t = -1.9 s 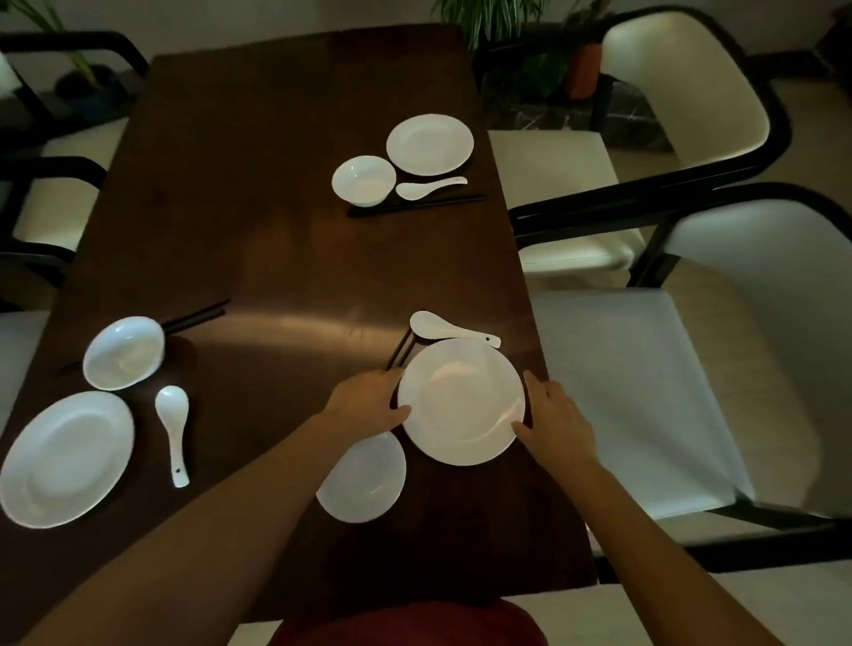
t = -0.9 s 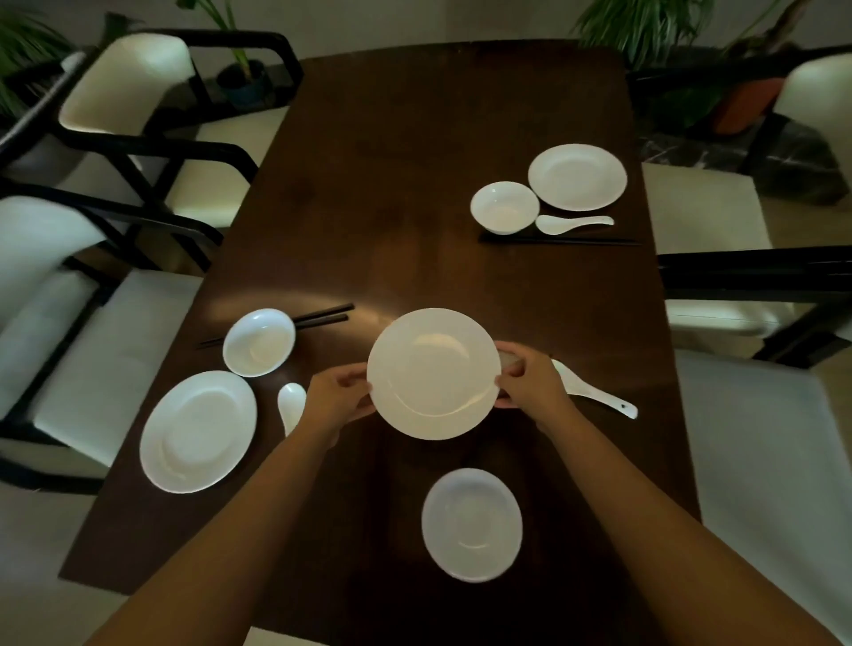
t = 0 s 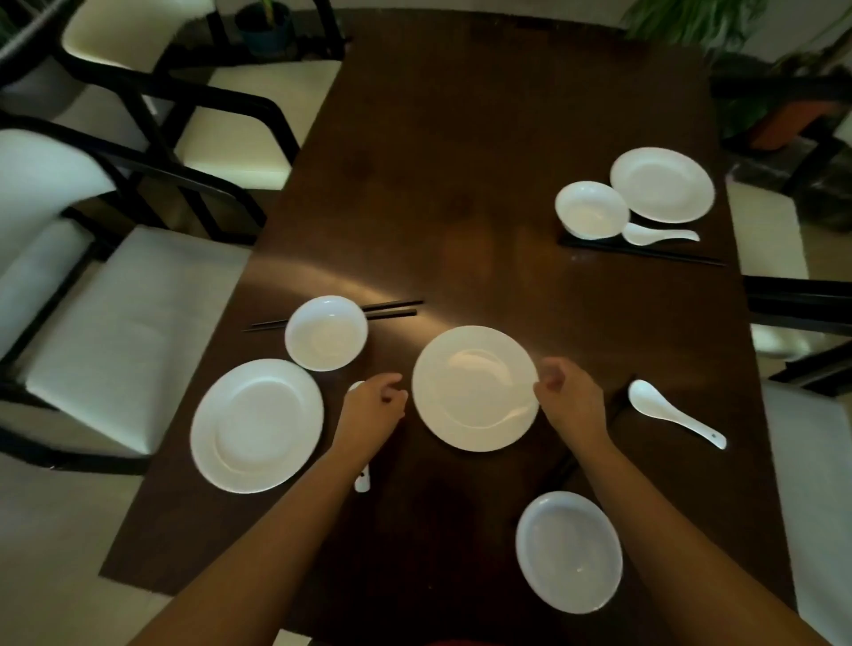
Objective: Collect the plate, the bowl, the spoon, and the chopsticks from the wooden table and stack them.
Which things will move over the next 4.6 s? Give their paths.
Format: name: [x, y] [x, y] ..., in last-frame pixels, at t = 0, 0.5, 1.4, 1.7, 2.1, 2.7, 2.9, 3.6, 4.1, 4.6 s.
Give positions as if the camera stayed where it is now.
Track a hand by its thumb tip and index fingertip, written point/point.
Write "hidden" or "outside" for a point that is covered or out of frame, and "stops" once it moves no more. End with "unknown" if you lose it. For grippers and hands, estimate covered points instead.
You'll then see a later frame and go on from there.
white plate: [257, 425] [257, 425] [258, 418] [252, 430] [296, 425] [475, 391] [476, 389] [474, 388] [483, 383] [540, 323]
left hand: [396, 391]/[394, 374] [225, 500]/[217, 446] [230, 483]/[236, 450] [223, 507]/[225, 471] [250, 481]/[269, 451] [429, 439]/[445, 415] [432, 436]/[448, 414] [423, 393]/[417, 366] [427, 385]/[425, 367] [491, 324]/[483, 310]
right hand: [528, 382]/[534, 363] [305, 465]/[276, 421] [304, 452]/[288, 423] [313, 483]/[292, 447] [355, 464]/[354, 436] [529, 461]/[519, 428] [525, 449]/[517, 423] [521, 421]/[528, 391] [534, 406]/[539, 384] [598, 337]/[597, 318]

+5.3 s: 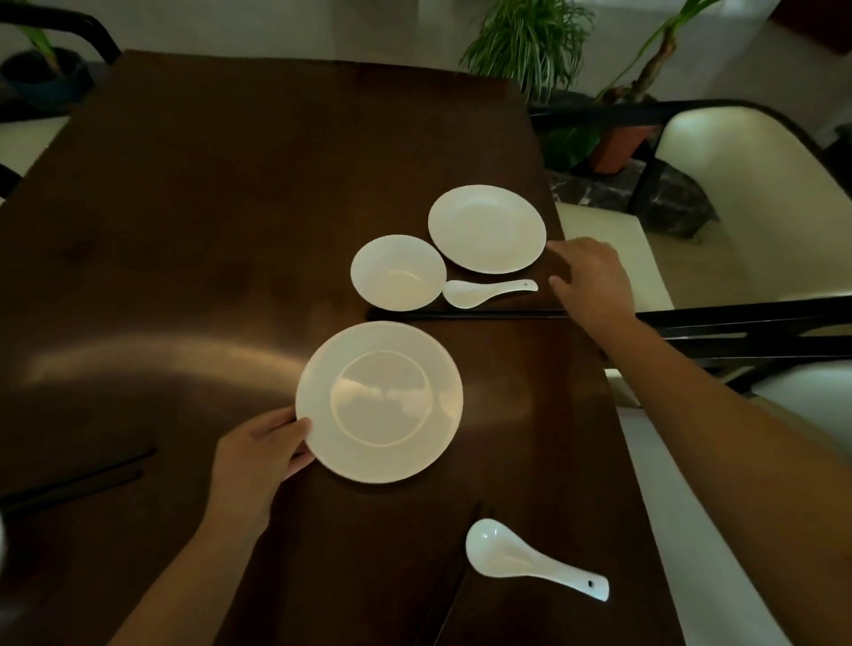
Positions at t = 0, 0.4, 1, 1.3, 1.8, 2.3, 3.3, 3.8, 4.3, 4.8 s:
white plate: [379, 401] [377, 405] [381, 401] [377, 435] hidden hidden hidden hidden hidden hidden
white plate: [487, 229] [487, 229] [489, 254] [397, 382] [383, 398] [379, 394] [135, 627] outside outside outside
left hand: [306, 417]/[300, 401] [304, 417]/[297, 407] [286, 394]/[300, 402] [286, 388]/[305, 401] [312, 415]/[298, 398] [312, 414]/[298, 398] outside outside outside outside
right hand: [557, 274]/[556, 239] [534, 270]/[517, 242] [561, 289]/[559, 259] [476, 398]/[459, 376] [465, 423]/[451, 394] [461, 417]/[440, 392] [249, 600]/[270, 549] outside outside outside

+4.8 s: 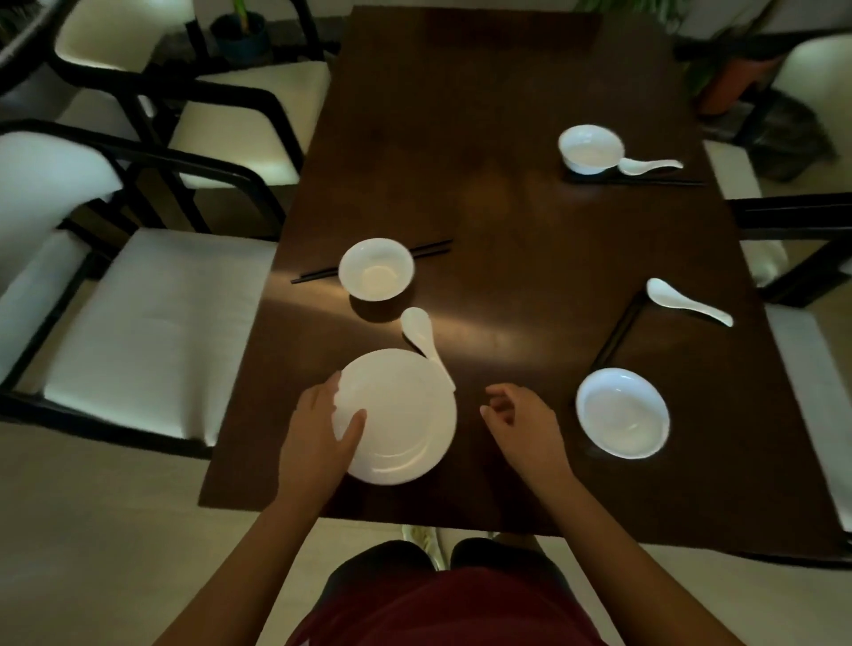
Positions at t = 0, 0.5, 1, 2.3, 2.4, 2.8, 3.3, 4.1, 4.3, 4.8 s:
small white bowl: [622, 413] [620, 413] [605, 387] [391, 404] [392, 403] [395, 402] [395, 401] hidden hidden hidden
small white bowl: [377, 269] [377, 269] [377, 269] [377, 269] [377, 269] [376, 268] [381, 294] [395, 402] stops
left hand: [364, 408]/[337, 374] [589, 440]/[608, 406] [592, 432]/[601, 409] [348, 414]/[345, 395] [351, 413]/[347, 396] [350, 412]/[348, 395] [346, 409]/[350, 396] [355, 373]/[346, 353] [411, 312]/[405, 284] [573, 144]/[578, 116]
right hand: [482, 407]/[487, 390] [654, 426]/[660, 395] [645, 386]/[635, 361] [430, 344]/[435, 333] [433, 301]/[442, 294] [406, 282]/[415, 275] [424, 305]/[419, 295] [444, 356]/[446, 350] [480, 309]/[479, 298] [636, 152]/[634, 125]

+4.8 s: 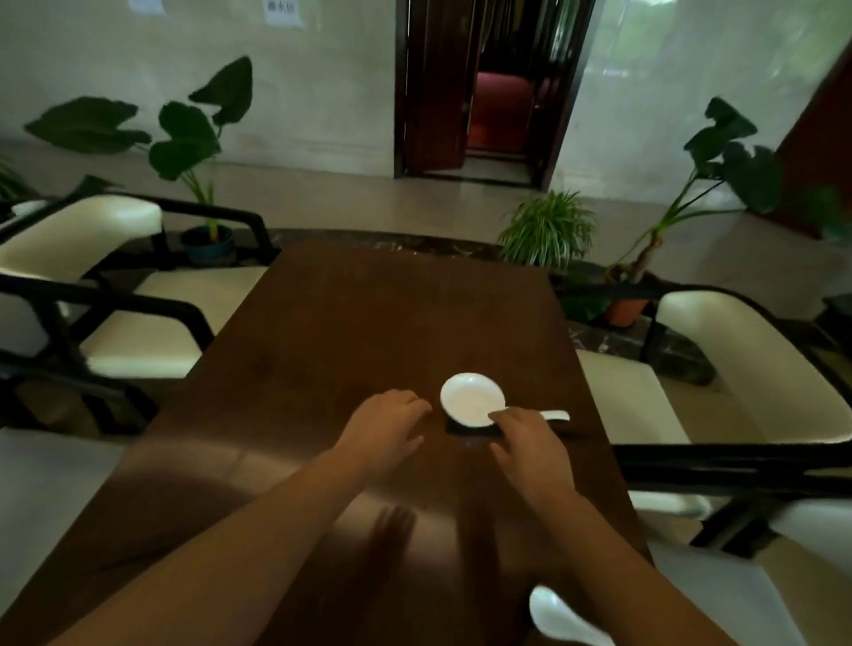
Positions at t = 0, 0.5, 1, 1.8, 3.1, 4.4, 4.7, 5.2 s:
small white bowl: [473, 400] [474, 396] [469, 394] [239, 566] outside outside stops
left hand: [424, 427]/[431, 395] [448, 405]/[455, 391] [426, 394]/[429, 374] [181, 578]/[197, 560] outside outside/[202, 635] [231, 625]/[236, 614] outside
right hand: [493, 437]/[490, 406] [499, 418]/[486, 405] [494, 442]/[484, 417] [296, 575]/[319, 517] outside outside [271, 633]/[264, 636] [435, 620]/[438, 625]

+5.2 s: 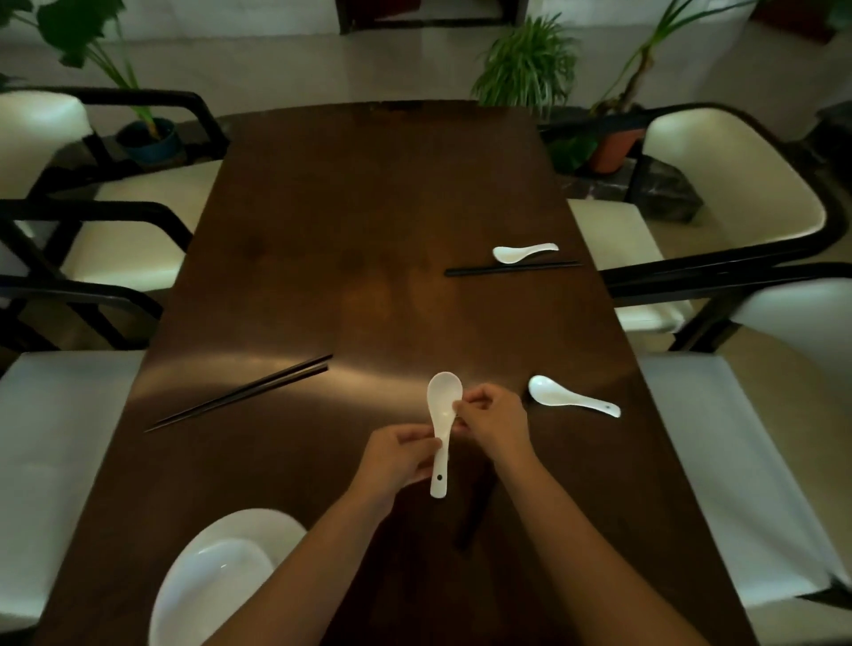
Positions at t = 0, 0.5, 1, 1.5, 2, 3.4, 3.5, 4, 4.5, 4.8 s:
white ceramic spoon: [442, 426] [506, 395] [518, 391] [533, 404] [518, 390] [481, 322] [482, 323] hidden hidden hidden
white ceramic spoon: [568, 397] [558, 393] [569, 380] [540, 386] [521, 384] [483, 315] [485, 317] hidden hidden hidden
white ceramic spoon: [520, 252] [520, 252] [520, 252] [520, 252] [520, 252] [511, 286] [508, 297] [484, 325] [414, 357] [310, 441]
left hand: [438, 441]/[442, 429] [509, 411]/[513, 399] [521, 404]/[524, 391] [533, 402]/[540, 391] [522, 403]/[521, 385] [483, 330]/[482, 319] [486, 332]/[485, 321] [487, 341]/[488, 329] [394, 383]/[407, 372] [263, 475]/[272, 457]
right hand: [455, 403]/[458, 404] [561, 381]/[562, 371] [568, 373]/[570, 372] [538, 375]/[544, 373] [521, 367]/[526, 365] [505, 282]/[508, 274] [504, 291]/[506, 286] [480, 318]/[488, 315] [422, 332]/[417, 323] [353, 406]/[352, 392]

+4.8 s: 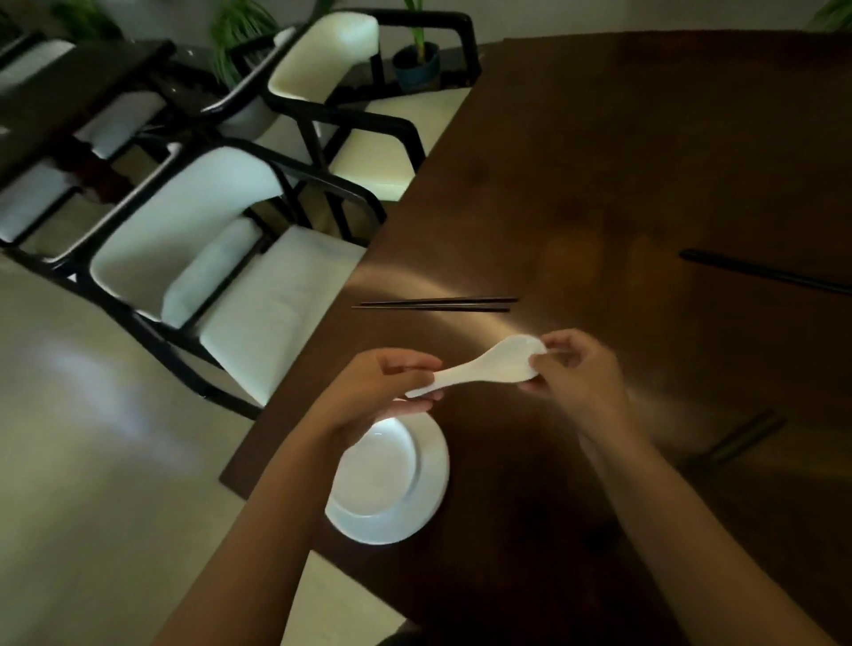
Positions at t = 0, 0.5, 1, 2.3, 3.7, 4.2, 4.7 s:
white ceramic spoon: [482, 368] [339, 447] [342, 453] [332, 451] stops
pair of black chopsticks: [437, 304] [437, 304] [437, 304] [422, 304] [507, 379] [566, 408] [555, 395]
pair of black chopsticks: [706, 462] [706, 462] [706, 462] [706, 462] [706, 462] [706, 462] [676, 481]
left hand: [432, 379]/[444, 367] [299, 438]/[299, 425] [305, 439]/[308, 430] [412, 306]/[419, 289] [517, 359]/[527, 360] [571, 390]/[583, 389] [564, 390]/[574, 387]
right hand: [530, 353]/[534, 340] [388, 453]/[389, 450] [392, 452]/[394, 442] [465, 307]/[464, 286] [490, 443]/[485, 434] [699, 497]/[708, 454] [694, 475]/[676, 458]

